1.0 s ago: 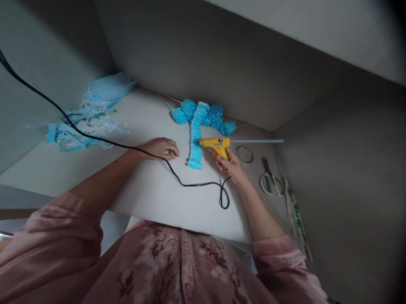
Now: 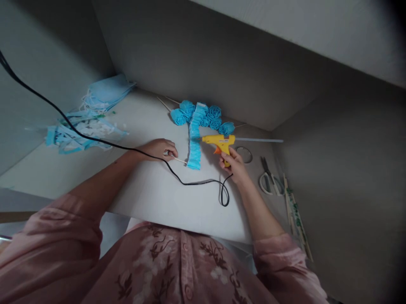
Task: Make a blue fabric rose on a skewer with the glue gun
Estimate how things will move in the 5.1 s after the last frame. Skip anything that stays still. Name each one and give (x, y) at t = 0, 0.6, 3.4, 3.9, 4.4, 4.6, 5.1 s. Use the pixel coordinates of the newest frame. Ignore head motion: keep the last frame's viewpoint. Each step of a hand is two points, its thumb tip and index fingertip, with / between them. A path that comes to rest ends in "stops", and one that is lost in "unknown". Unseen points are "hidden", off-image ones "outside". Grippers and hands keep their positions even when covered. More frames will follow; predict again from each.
yellow hot glue gun: (221, 143) (220, 143) (215, 144) (216, 143) (214, 145) (233, 134) (220, 137)
left hand: (172, 157)/(174, 159) (172, 157)/(175, 159) (173, 158)/(175, 159) (169, 154)/(173, 155) (163, 160)/(170, 152) (169, 158)/(175, 153) (174, 159)/(176, 154)
right hand: (219, 153)/(220, 153) (218, 153)/(220, 154) (214, 154)/(211, 152) (215, 154)/(210, 151) (214, 154)/(212, 153) (231, 149)/(228, 152) (217, 148)/(216, 150)

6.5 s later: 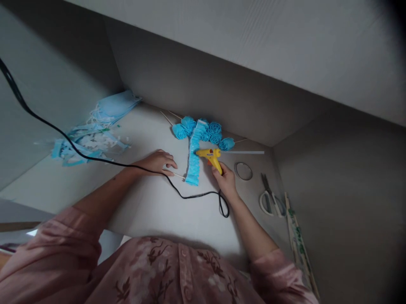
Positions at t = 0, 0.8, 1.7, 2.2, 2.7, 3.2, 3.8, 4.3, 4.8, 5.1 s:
yellow hot glue gun: (212, 156) (230, 148) (216, 150) (222, 148) (250, 144) (213, 149) (214, 148) (240, 143) (230, 146) (231, 146)
right hand: (213, 167)/(210, 164) (232, 160)/(229, 168) (215, 164)/(214, 156) (222, 160)/(218, 161) (242, 160)/(235, 164) (213, 163)/(214, 154) (213, 162)/(214, 152) (242, 158)/(231, 160) (234, 160)/(228, 163) (234, 159)/(229, 163)

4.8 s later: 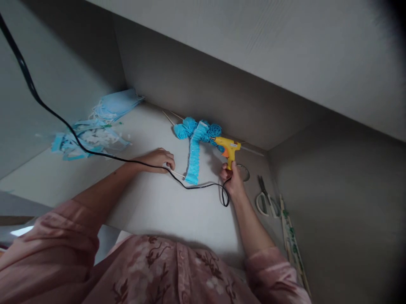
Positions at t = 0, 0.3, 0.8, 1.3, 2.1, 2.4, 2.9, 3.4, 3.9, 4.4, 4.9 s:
yellow hot glue gun: (230, 147) (230, 147) (232, 147) (220, 154) (217, 168) (216, 169) (217, 169) (277, 165) (220, 168) (217, 166) (215, 167)
right hand: (233, 161)/(227, 163) (233, 160)/(228, 163) (235, 160)/(230, 165) (230, 165)/(225, 173) (225, 181)/(220, 179) (225, 181)/(220, 178) (226, 180)/(221, 178) (275, 183)/(258, 180) (228, 181)/(223, 182) (224, 178)/(220, 178) (221, 177)/(218, 179)

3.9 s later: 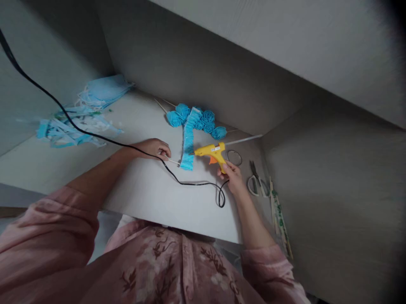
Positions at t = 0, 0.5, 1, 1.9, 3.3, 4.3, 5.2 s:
yellow hot glue gun: (214, 152) (212, 151) (209, 151) (231, 145) (211, 149) (211, 147) (206, 147)
left hand: (166, 160)/(167, 159) (167, 160)/(167, 159) (168, 160)/(168, 158) (174, 149)/(174, 149) (175, 156)/(167, 157) (175, 152)/(169, 156) (175, 151)/(170, 157)
right hand: (222, 163)/(217, 166) (218, 162)/(214, 163) (215, 160)/(213, 163) (239, 159)/(229, 164) (216, 160)/(213, 161) (216, 160)/(213, 161) (210, 158)/(207, 159)

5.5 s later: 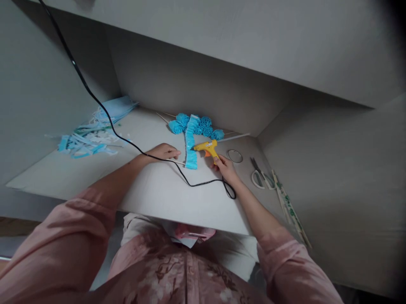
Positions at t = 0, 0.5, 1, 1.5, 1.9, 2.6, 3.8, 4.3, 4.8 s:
yellow hot glue gun: (209, 147) (218, 142) (270, 131) (218, 143) (209, 140) (211, 140) (262, 128) (249, 132) (243, 125)
left hand: (180, 154)/(175, 160) (180, 154)/(176, 160) (180, 153)/(176, 159) (180, 151)/(175, 159) (180, 159)/(176, 160) (176, 146)/(169, 152) unknown
right hand: (213, 157)/(212, 162) (225, 151)/(220, 156) (265, 146)/(251, 144) (230, 151)/(225, 157) (216, 149)/(215, 152) (217, 150)/(214, 154) (265, 143)/(258, 137) (253, 141)/(244, 144) (253, 133)/(244, 135)

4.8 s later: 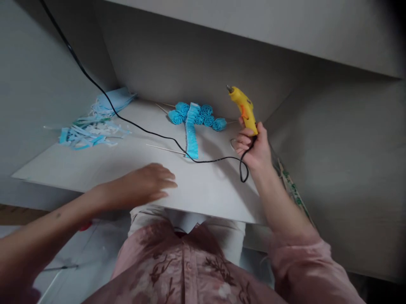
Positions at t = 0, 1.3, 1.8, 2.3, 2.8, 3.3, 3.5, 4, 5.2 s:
yellow hot glue gun: (244, 106) (210, 129) (211, 128) (229, 121) (234, 120) (226, 124) (227, 124) (225, 125) (211, 133)
left hand: (167, 196)/(176, 190) (178, 154)/(174, 153) (177, 155)/(174, 152) (175, 157)/(174, 153) (175, 153)/(176, 145) (169, 152)/(169, 153) (169, 150)/(169, 152) (172, 146)/(171, 149) (174, 145)/(175, 147)
right hand: (255, 115)/(246, 118) (214, 139)/(213, 143) (215, 138)/(213, 142) (236, 129)/(233, 134) (242, 128)/(237, 135) (234, 131)/(229, 138) (234, 130)/(228, 137) (233, 131)/(227, 138) (217, 140)/(216, 144)

